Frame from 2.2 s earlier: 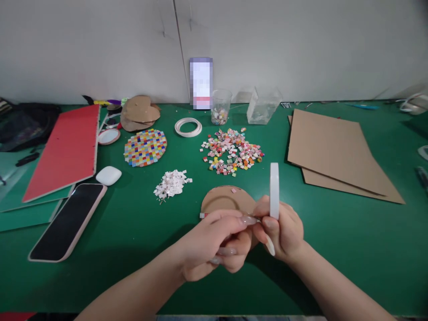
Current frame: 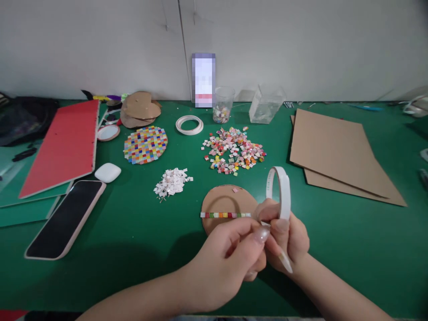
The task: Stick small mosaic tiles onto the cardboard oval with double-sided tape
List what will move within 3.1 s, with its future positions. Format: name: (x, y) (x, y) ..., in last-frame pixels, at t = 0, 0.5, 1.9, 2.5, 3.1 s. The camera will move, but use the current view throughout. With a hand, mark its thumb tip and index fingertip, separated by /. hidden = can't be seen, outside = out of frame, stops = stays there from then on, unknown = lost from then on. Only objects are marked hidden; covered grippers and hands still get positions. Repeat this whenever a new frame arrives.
white double-sided tape roll: (279, 195) (281, 195) (272, 197) (261, 194) (248, 194)
left hand: (262, 229)/(272, 257) (255, 225)/(267, 259) (246, 225)/(255, 242) (251, 225)/(250, 244) (234, 209)/(234, 223)
right hand: (272, 222)/(260, 227) (273, 223)/(260, 225) (261, 229)/(254, 232) (257, 211)/(255, 228) (260, 191)/(251, 213)

